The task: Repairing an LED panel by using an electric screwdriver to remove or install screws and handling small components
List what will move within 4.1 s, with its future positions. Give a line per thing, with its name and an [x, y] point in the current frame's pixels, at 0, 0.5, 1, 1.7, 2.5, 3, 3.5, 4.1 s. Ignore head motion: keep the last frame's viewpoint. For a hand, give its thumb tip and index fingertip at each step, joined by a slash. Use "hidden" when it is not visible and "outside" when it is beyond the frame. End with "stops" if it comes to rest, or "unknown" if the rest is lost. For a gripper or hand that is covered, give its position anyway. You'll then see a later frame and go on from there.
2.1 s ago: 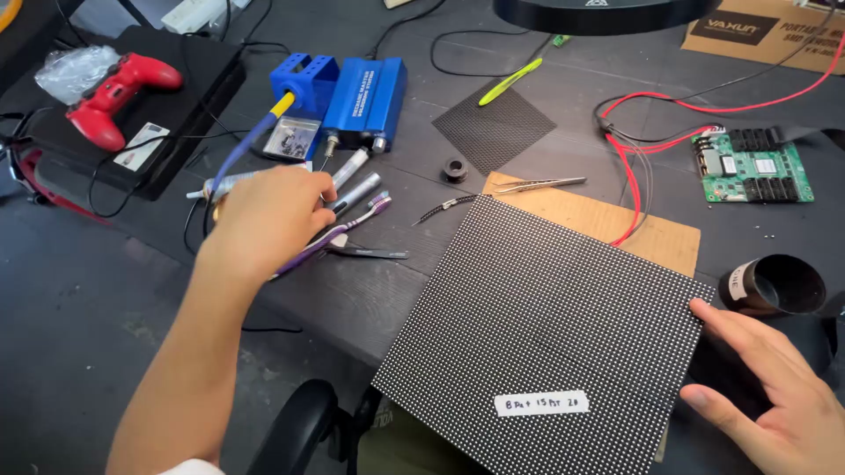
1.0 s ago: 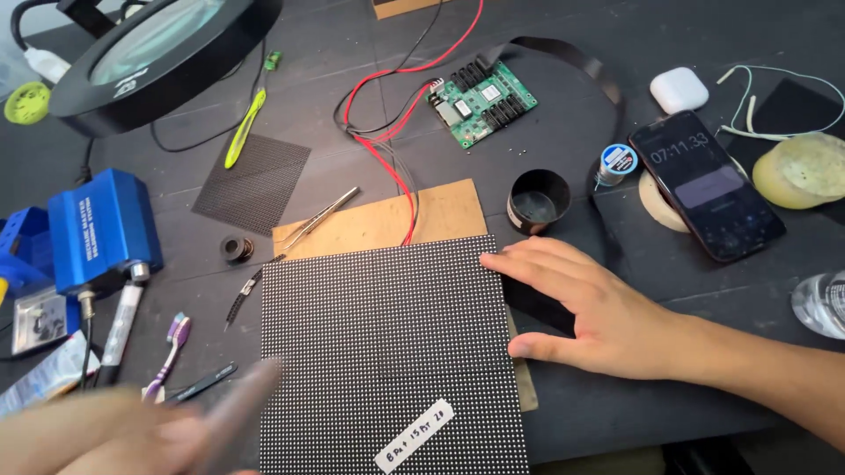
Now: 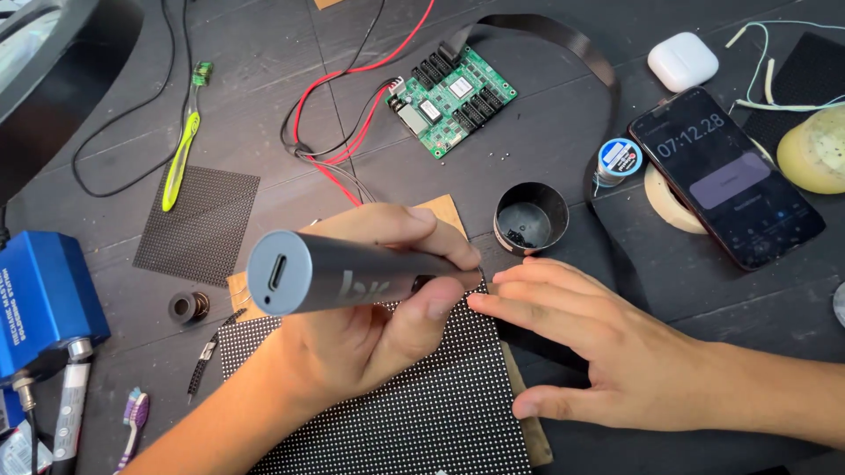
silver electric screwdriver: [359, 274] [379, 289] [383, 283] [386, 285] [405, 289] [407, 292] [408, 300] [400, 306]
left hand: [445, 292]/[422, 224] [454, 300]/[437, 230] [453, 294]/[442, 225] [459, 293]/[442, 226] [472, 293]/[451, 227] [475, 303]/[458, 229] [476, 291]/[462, 224] [470, 302]/[457, 247]

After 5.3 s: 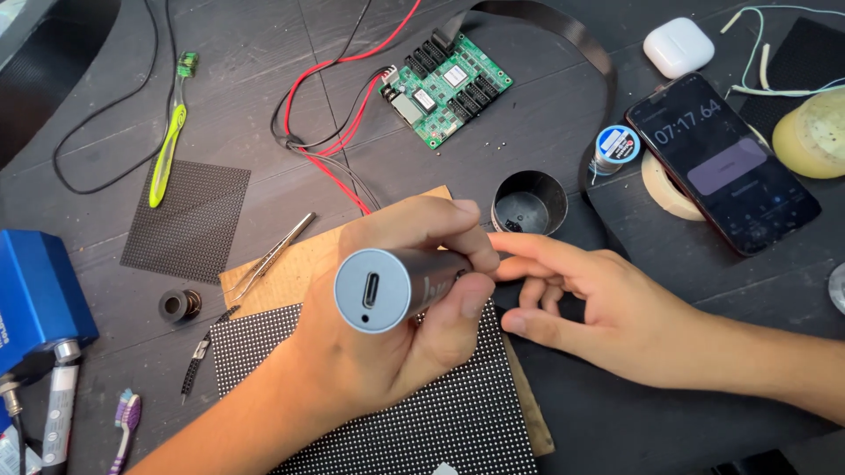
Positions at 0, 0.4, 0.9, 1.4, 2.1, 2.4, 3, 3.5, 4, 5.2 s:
silver electric screwdriver: [413, 282] [418, 275] [429, 235] [434, 223] [439, 234] [440, 236] [443, 234] [450, 239] [451, 240] [388, 244]
left hand: [471, 283]/[460, 210] [473, 279]/[456, 207] [492, 264]/[470, 171] [489, 256]/[481, 179] [492, 264]/[486, 190] [494, 263]/[489, 190] [498, 263]/[489, 200] [501, 262]/[491, 200] [506, 261]/[498, 204] [460, 265]/[448, 198]
right hand: [510, 322]/[487, 240] [502, 318]/[480, 264] [499, 315]/[477, 267] [501, 313]/[474, 263] [504, 315]/[470, 255] [504, 315]/[473, 264] [503, 313]/[473, 266] [502, 317]/[477, 275] [502, 316]/[482, 278] [507, 320]/[480, 246]

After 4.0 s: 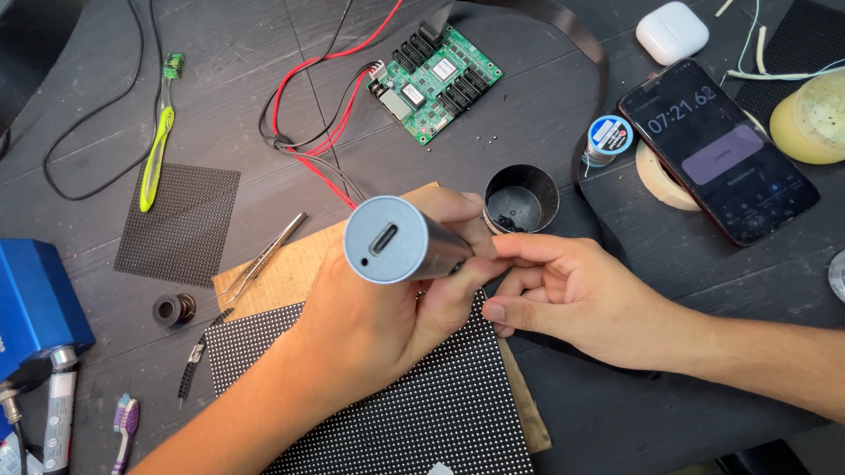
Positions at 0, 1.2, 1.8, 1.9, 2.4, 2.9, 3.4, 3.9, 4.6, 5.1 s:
silver electric screwdriver: [421, 248] [356, 254] [373, 246] [374, 246] [325, 241] [311, 228] [397, 178] [376, 212] [340, 254] [340, 254]
small black screw cup: [522, 199] [522, 199] [522, 199] [522, 199] [522, 199] [522, 199] [540, 224] [540, 242] [515, 283] [533, 317]
left hand: [483, 265]/[473, 208] [434, 271]/[420, 203] [446, 269]/[433, 202] [447, 270]/[433, 202] [416, 264]/[398, 198] [400, 270]/[378, 218] [410, 228]/[396, 178] [397, 230]/[375, 212] [523, 309]/[501, 288] [526, 302]/[516, 297]
right hand: [490, 317]/[470, 278] [495, 321]/[468, 246] [495, 318]/[470, 252] [495, 320]/[467, 255] [502, 321]/[478, 250] [508, 251]/[524, 153] [534, 248]/[549, 156] [535, 256]/[539, 176] [531, 284]/[531, 227] [521, 311]/[541, 250]

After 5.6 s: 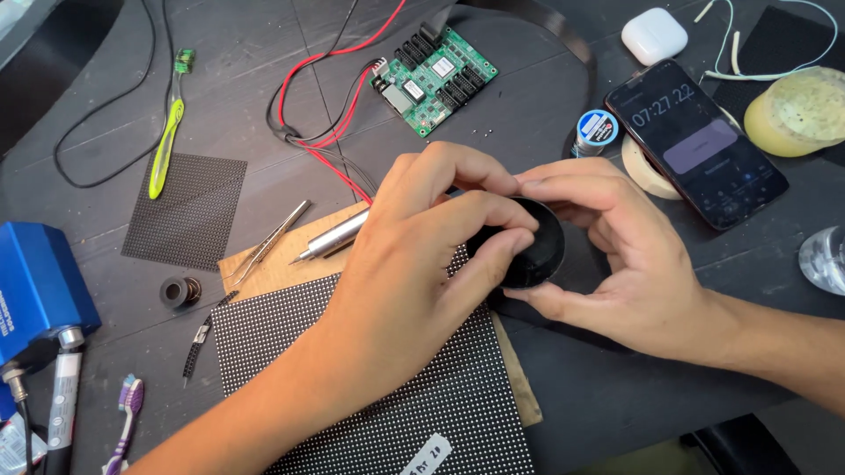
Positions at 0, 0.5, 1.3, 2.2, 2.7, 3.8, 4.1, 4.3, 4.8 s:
silver electric screwdriver: [350, 231] [350, 231] [350, 231] [350, 231] [350, 231] [393, 202] [394, 209] [402, 146] [278, 208]
small black screw cup: [520, 244] [518, 254] [522, 208] [522, 190] stops
left hand: [520, 234]/[534, 231] [486, 233]/[498, 233] [454, 259]/[491, 266] [479, 256]/[491, 246] [471, 262]/[498, 242] [385, 217]/[364, 198] [385, 230]/[376, 214] [389, 194]/[373, 166] [383, 229]/[383, 171]
right hand: [516, 291]/[531, 189] [513, 296]/[517, 201] [523, 252]/[520, 165] [509, 307]/[508, 279] [508, 333]/[480, 281] [505, 332]/[479, 283] stops

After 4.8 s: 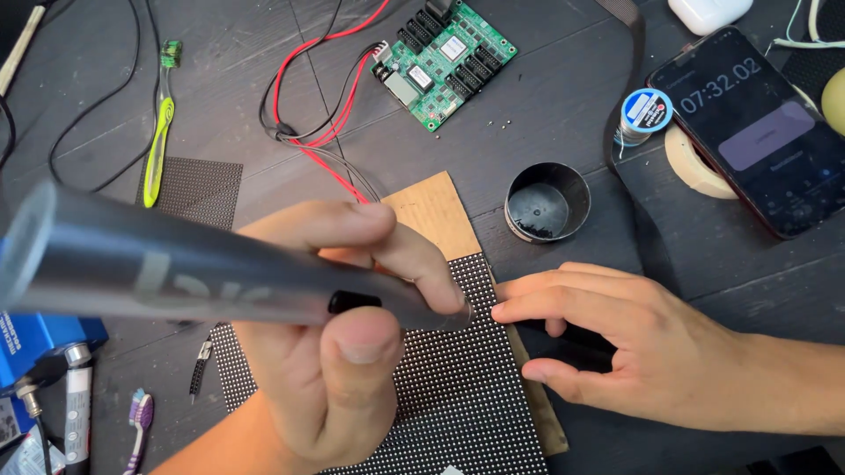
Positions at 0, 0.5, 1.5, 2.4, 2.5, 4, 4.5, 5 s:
silver electric screwdriver: [238, 277] [347, 341] [358, 329] [397, 371] [401, 372] [432, 378] [435, 371] [441, 359]
left hand: [364, 323]/[370, 221] [457, 338]/[429, 250] [464, 329]/[444, 244] [503, 339]/[477, 251] [503, 337]/[478, 254] [522, 335]/[501, 275] [524, 338]/[500, 272] [528, 330]/[502, 271]

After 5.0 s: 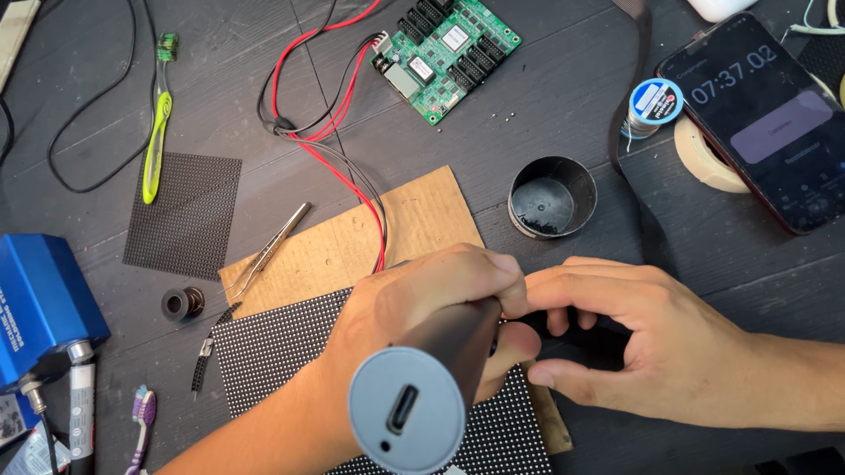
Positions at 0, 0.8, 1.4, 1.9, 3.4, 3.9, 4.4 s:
silver electric screwdriver: [440, 362] [365, 168] [335, 212] [356, 213] [323, 256] stops
left hand: [530, 331]/[503, 271] [379, 199]/[329, 206] [342, 242]/[311, 224] [370, 232]/[353, 225] [475, 282]/[497, 251] [480, 278]/[501, 244] [474, 278]/[505, 260]
right hand: [535, 376]/[501, 310] [549, 327]/[542, 314] [524, 314]/[496, 276] [516, 326]/[495, 282] [507, 352]/[513, 296] [508, 355]/[518, 298] [513, 357]/[523, 299]

